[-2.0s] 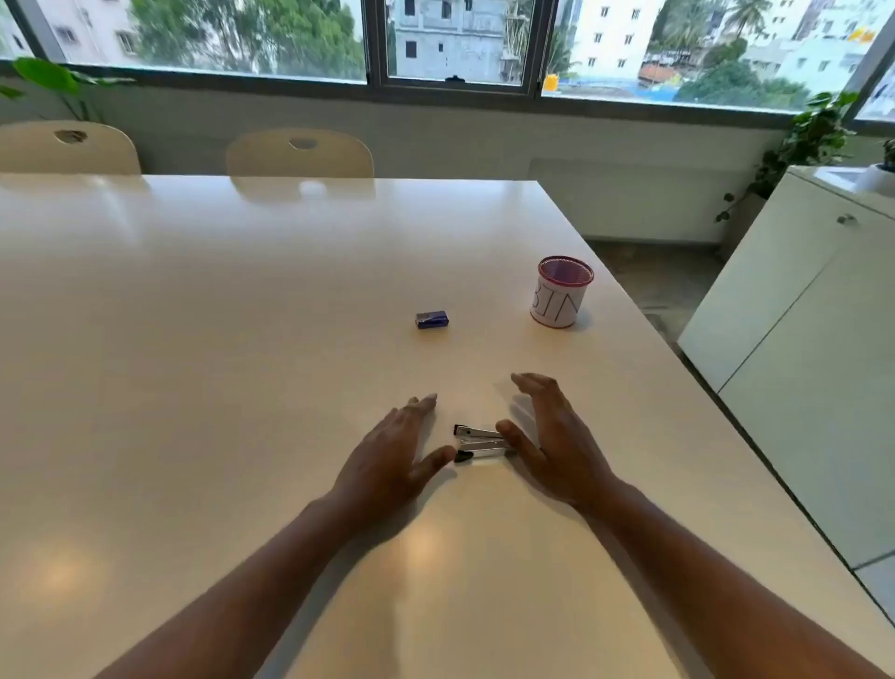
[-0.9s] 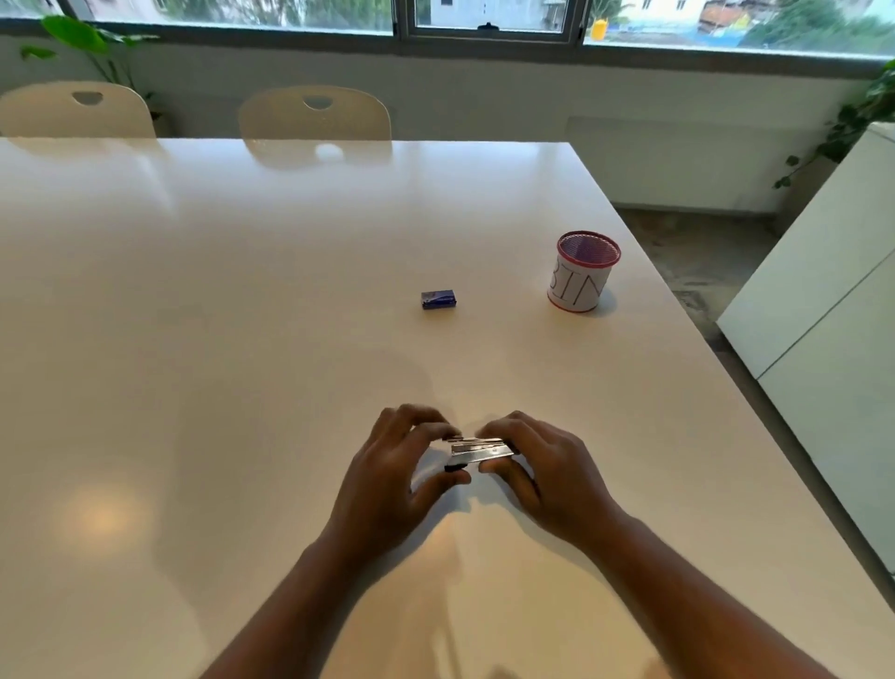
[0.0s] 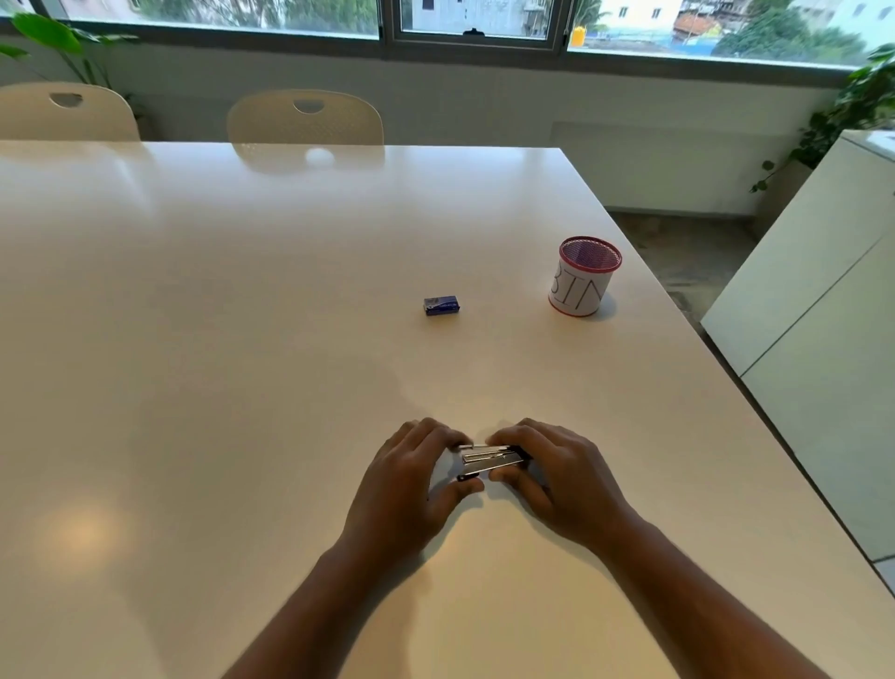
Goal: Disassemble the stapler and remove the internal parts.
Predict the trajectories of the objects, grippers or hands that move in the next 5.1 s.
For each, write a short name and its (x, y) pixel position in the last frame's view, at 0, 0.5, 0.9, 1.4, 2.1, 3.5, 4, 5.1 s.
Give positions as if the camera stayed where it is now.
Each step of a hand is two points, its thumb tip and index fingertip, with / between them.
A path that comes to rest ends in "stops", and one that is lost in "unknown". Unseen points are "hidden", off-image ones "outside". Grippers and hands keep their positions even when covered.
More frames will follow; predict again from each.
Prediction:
small black and silver stapler: (489, 459) (485, 453) (473, 440) (462, 436) (462, 436) (490, 436) (492, 419) (472, 429)
left hand: (483, 480)/(469, 448) (478, 470)/(463, 445) (463, 444)/(456, 415) (456, 450)/(452, 433) (454, 446)/(454, 436) (457, 444)/(452, 431) (437, 439)/(432, 415) (437, 434)/(428, 406)
right hand: (490, 465)/(492, 442) (487, 463)/(490, 436) (481, 440)/(479, 425) (474, 440)/(473, 429) (467, 436)/(472, 427) (510, 410)/(499, 406) (544, 405)/(555, 376) (460, 430)/(463, 422)

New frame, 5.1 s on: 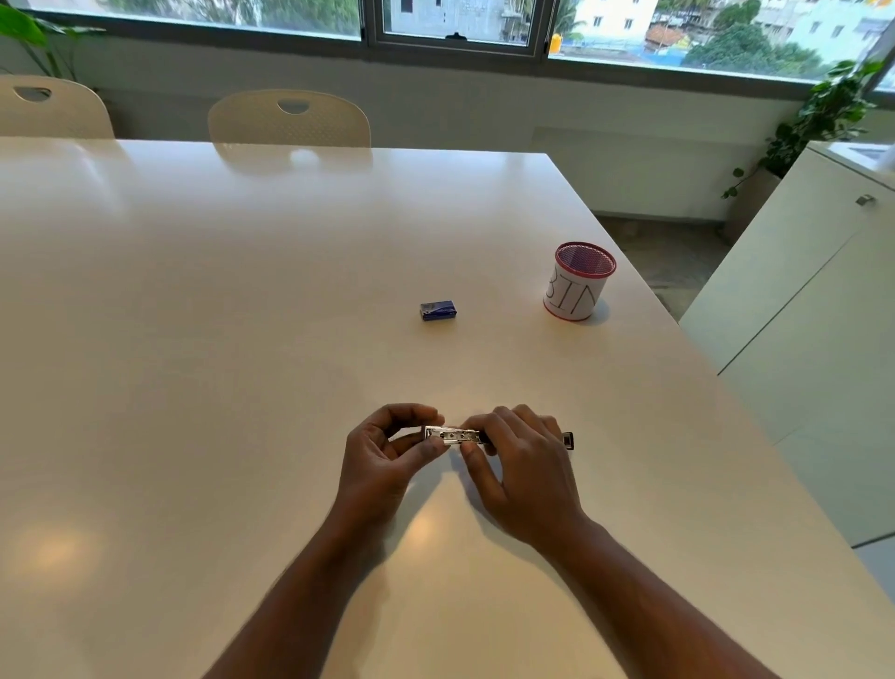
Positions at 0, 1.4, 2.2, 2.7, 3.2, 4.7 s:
left hand: (444, 442)/(434, 415) (452, 448)/(444, 443) (451, 448)/(445, 444) (447, 443)/(440, 439) stops
right hand: (466, 438)/(468, 430) (471, 442)/(476, 451) (488, 452)/(481, 457) (471, 450)/(482, 444) (508, 421)/(509, 406) (502, 439)/(493, 424)

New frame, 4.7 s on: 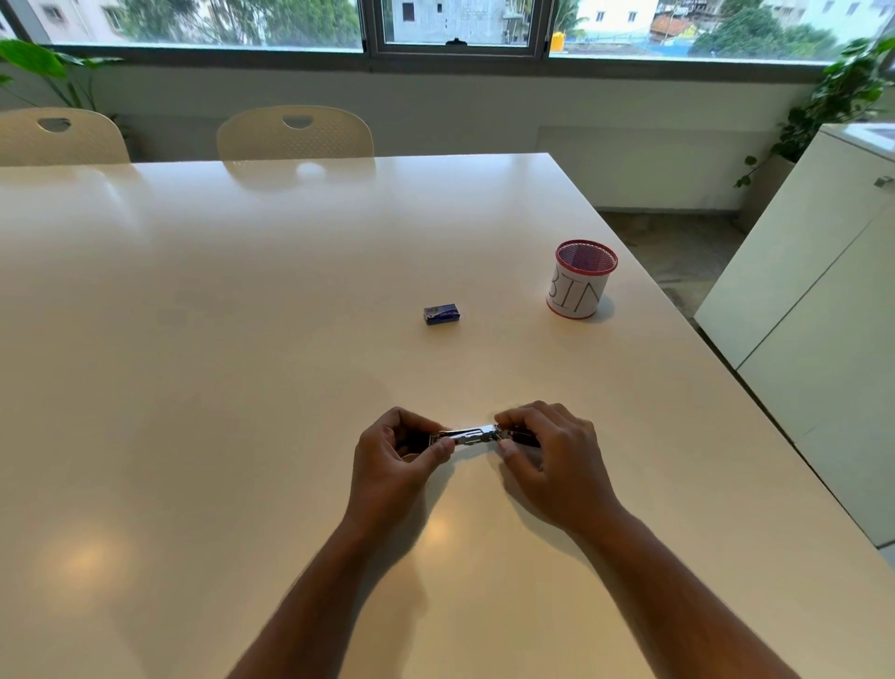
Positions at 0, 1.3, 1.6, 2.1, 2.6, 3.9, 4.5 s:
small black and silver stapler: (482, 434) (480, 430) (475, 423) (468, 418) (462, 441) (460, 439) (456, 437)
left hand: (451, 446)/(438, 438) (434, 445)/(446, 427) (430, 436)/(438, 419) (421, 435)/(430, 420) (423, 449)/(434, 436) (414, 414)/(422, 411) (417, 418)/(422, 415)
right hand: (505, 439)/(496, 424) (476, 440)/(489, 403) (489, 441)/(496, 412) (483, 445)/(486, 409) (477, 447)/(465, 421) (479, 427)/(481, 439) (472, 424)/(452, 417)

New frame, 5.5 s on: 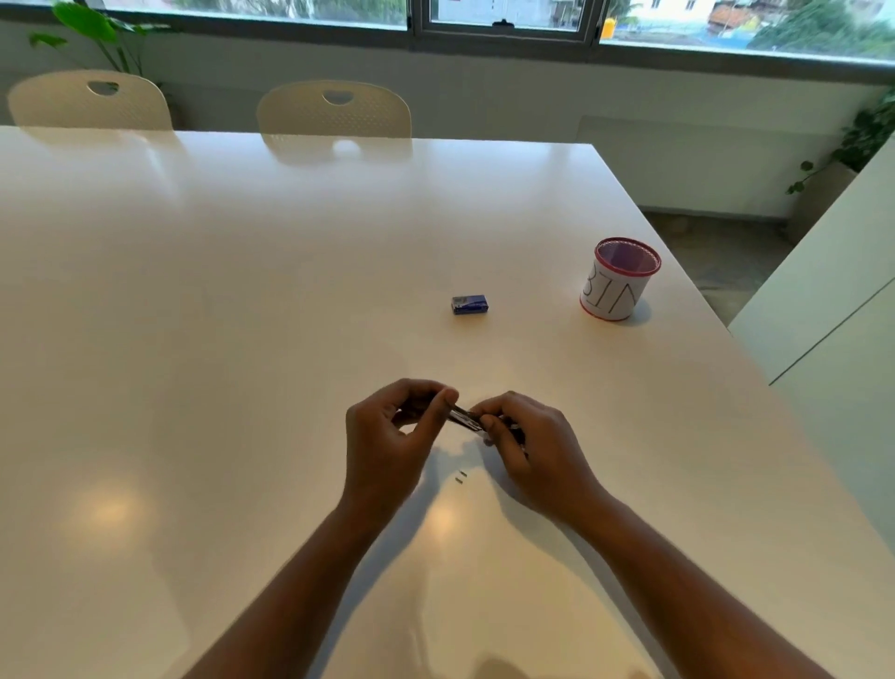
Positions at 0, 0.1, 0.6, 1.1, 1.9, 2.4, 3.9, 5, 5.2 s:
small black and silver stapler: (470, 421) (470, 424) (476, 412) (478, 411) (482, 412) (487, 415) (479, 420) (478, 406) (473, 402)
left hand: (450, 393)/(449, 388) (451, 401)/(449, 395) (428, 385)/(411, 361) (442, 385)/(444, 366) (446, 413)/(447, 393) (448, 425)/(455, 404) (445, 431)/(449, 415) (440, 409)/(446, 403) (428, 397)/(435, 402)
right hand: (487, 418)/(473, 416) (486, 421)/(473, 418) (483, 425)/(480, 410) (483, 425)/(483, 407) (490, 433)/(486, 407) (502, 424)/(496, 404) (503, 425)/(491, 401) (487, 412)/(490, 387) (491, 401)/(499, 376)

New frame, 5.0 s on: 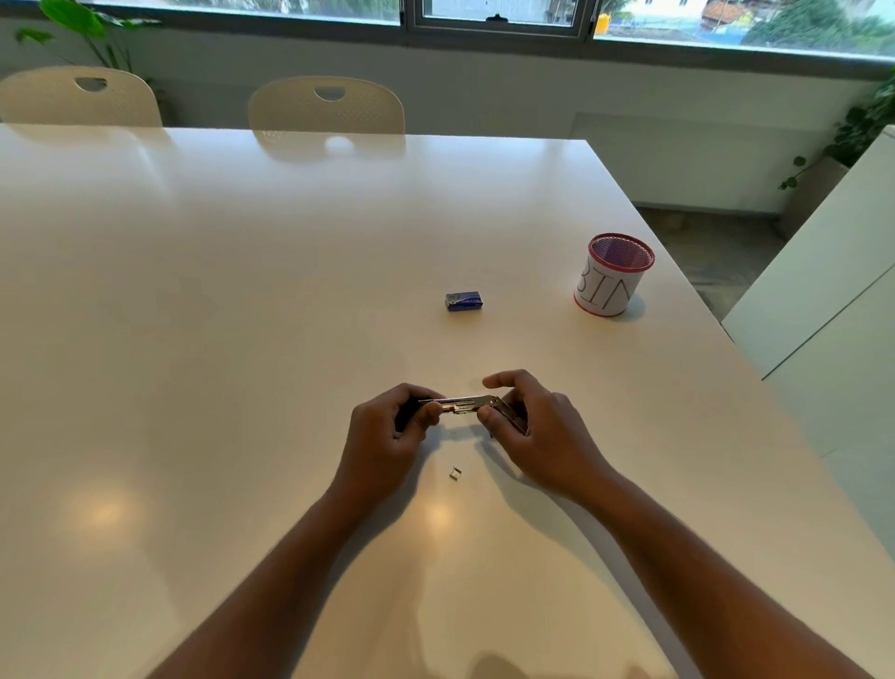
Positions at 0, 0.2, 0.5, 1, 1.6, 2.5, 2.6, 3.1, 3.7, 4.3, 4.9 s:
small black and silver stapler: (473, 403) (467, 399) (462, 385) (462, 388) (461, 392) (435, 396) (444, 390) (431, 394) (456, 392) (473, 408) (480, 400)
left hand: (435, 407)/(441, 401) (422, 395)/(429, 399) (407, 382)/(419, 392) (400, 384)/(416, 393) (411, 388)/(421, 393) (417, 391)/(423, 397) (417, 391)/(422, 399) (409, 388)/(420, 397) (409, 388)/(420, 392) (442, 420)/(450, 405) (445, 412)/(442, 402)
right hand: (481, 409)/(484, 383) (485, 397)/(493, 373) (465, 442)/(468, 443) (462, 433)/(471, 436) (456, 424)/(459, 404) (441, 415)/(447, 392) (449, 416)/(457, 389) (429, 419)/(431, 392) (457, 405)/(472, 377) (490, 415)/(484, 403) (481, 413)/(479, 390)

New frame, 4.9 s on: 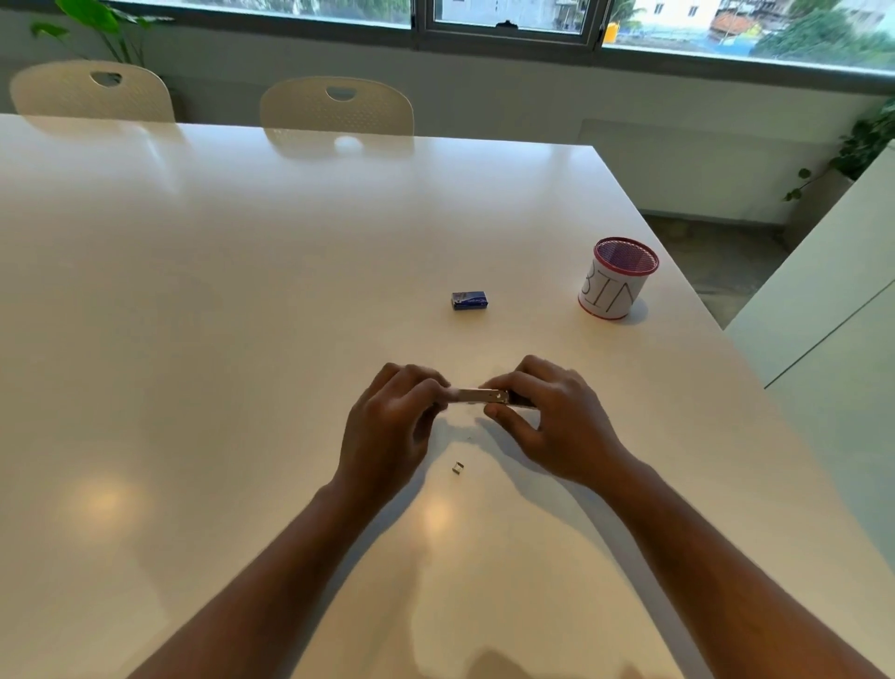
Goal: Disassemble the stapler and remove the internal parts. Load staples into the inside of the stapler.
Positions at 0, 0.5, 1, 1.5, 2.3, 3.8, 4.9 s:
small black and silver stapler: (484, 396) (475, 395) (471, 413) (475, 407) (483, 403) (486, 413) (492, 428)
left hand: (449, 407)/(447, 397) (428, 392)/(447, 388) (416, 387)/(435, 391) (433, 404)/(443, 394) (427, 400)/(434, 386) (434, 405)/(441, 392) (438, 418)/(446, 405)
right hand: (485, 409)/(483, 386) (495, 390)/(489, 373) (479, 422)/(475, 399) (487, 413)/(483, 393) (476, 445)/(472, 430) (534, 471)/(530, 464) outside/(550, 671)

